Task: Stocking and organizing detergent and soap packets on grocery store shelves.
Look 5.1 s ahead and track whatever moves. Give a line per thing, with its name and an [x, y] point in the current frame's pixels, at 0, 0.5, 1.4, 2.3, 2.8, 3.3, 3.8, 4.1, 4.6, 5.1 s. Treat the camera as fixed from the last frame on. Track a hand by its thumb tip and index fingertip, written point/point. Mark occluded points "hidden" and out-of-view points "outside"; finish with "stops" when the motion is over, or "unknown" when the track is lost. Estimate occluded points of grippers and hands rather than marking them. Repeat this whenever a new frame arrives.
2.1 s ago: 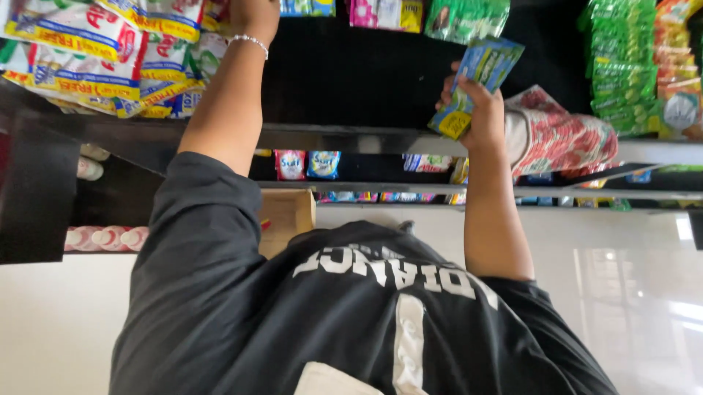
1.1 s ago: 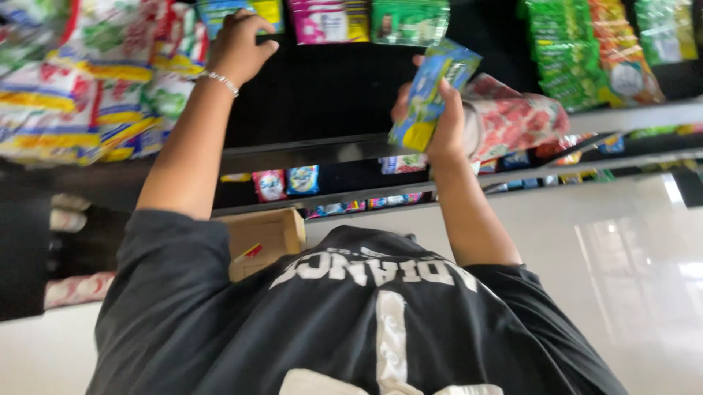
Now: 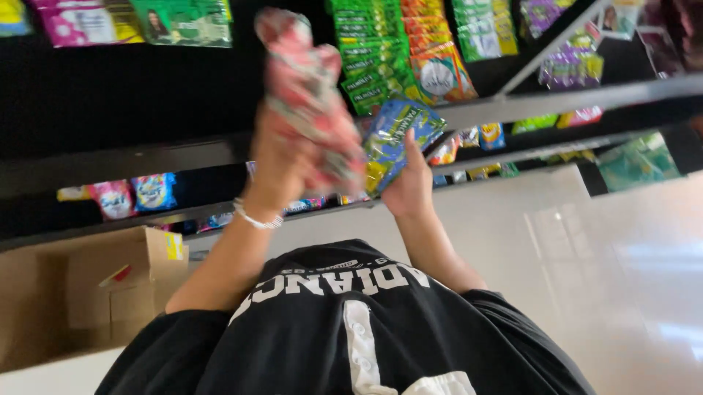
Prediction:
red floral cloth: [311, 104] [299, 123] [278, 127] [249, 185] [131, 240] outside outside outside outside outside
small bunch of blue Palmolive sachets: [398, 140] [379, 136] [336, 124] [311, 136] [238, 140] [44, 72] outside outside outside outside
left hand: [320, 147]/[309, 91] [296, 143]/[257, 86] [263, 109]/[238, 75] [247, 186]/[222, 155] [112, 251]/[82, 235] outside outside outside outside outside
right hand: [405, 144]/[381, 123] [310, 168]/[309, 130] [290, 145]/[287, 121] [294, 152]/[294, 134] [238, 136]/[236, 120] [29, 76]/[27, 50] outside outside outside outside

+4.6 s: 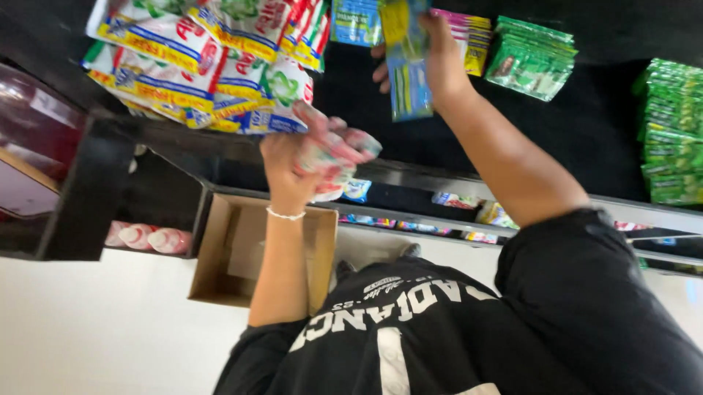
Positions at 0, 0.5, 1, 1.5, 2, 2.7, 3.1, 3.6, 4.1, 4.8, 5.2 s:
red floral cloth: [333, 151] [388, 158] [407, 179] [361, 165] [366, 187] [393, 186] [358, 139] [348, 162] [348, 161] [396, 177] [337, 197]
small bunch of blue Palmolive sachets: [406, 60] [424, 105] [443, 151] [451, 165] [452, 175] [440, 191] [429, 59] [363, 30] [384, 25] [394, 132] [402, 209]
left hand: [329, 166]/[306, 140] [401, 166]/[352, 122] [416, 196]/[383, 140] [348, 176]/[344, 152] [382, 190]/[357, 161] [392, 203]/[375, 169] [353, 159]/[330, 139] [359, 175]/[329, 147] [357, 176]/[330, 147] [403, 198]/[349, 150] [316, 202]/[319, 154]
right hand: [417, 19]/[389, 27] [395, 177]/[391, 149] [413, 165]/[424, 151] [431, 171]/[445, 156] [443, 182]/[456, 169] [441, 189]/[439, 173] [449, 55]/[449, 40] [386, 21]/[385, 9] [382, 18]/outside [396, 175]/[374, 157] [408, 201]/[404, 204]

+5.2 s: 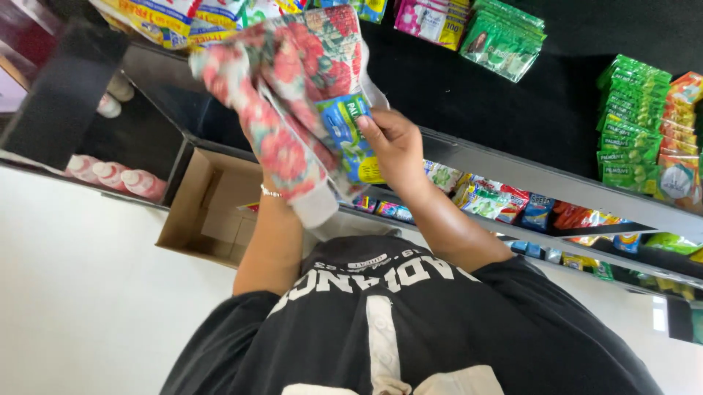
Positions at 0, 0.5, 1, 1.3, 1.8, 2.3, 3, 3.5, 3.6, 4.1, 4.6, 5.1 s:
red floral cloth: [288, 104] [333, 113] [354, 137] [299, 105] [316, 102] [271, 62] [325, 88] stops
small bunch of blue Palmolive sachets: [354, 137] [370, 111] [387, 83] [354, 115] [368, 73] [382, 16] [343, 3] outside stops
stack of pink and yellow sachets: [432, 20] [432, 20] [432, 20] [432, 20] [432, 20] [432, 20] [432, 20] [432, 20] [432, 20] [432, 20] [427, 19] [424, 2]
left hand: [264, 98]/[276, 63] [338, 109]/[326, 90] [367, 135]/[351, 103] [311, 102]/[292, 79] [328, 112]/[295, 77] [288, 84]/[251, 58] [334, 100]/[309, 74] [333, 98]/[310, 73] [334, 96]/[310, 73] [338, 95]/[314, 75] [341, 90]/[314, 76] [338, 90]/[312, 72]
right hand: [357, 126]/[356, 132] [354, 140]/[348, 140] [396, 95]/[389, 106] [366, 124]/[366, 127] [368, 115]/[372, 108] [407, 15]/[406, 2] [346, 8]/outside outside outside [387, 48]/[394, 10] [431, 57]/[442, 29] [429, 19]/outside

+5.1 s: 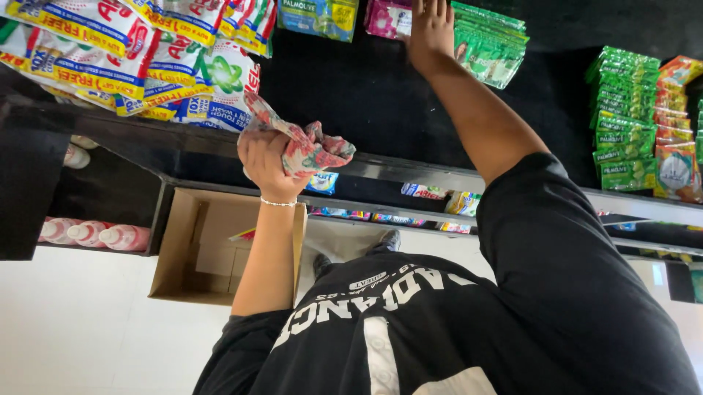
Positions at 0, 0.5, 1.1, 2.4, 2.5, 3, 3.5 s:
stack of green Sunsilk sachets: [490, 45] [490, 45] [490, 45] [490, 45] [490, 45] [486, 48] [467, 39]
right hand: [407, 34]/outside [401, 34]/outside [394, 37]/outside [400, 40]/outside [416, 49]/outside [481, 81]/[507, 46] [463, 65]/[497, 39]

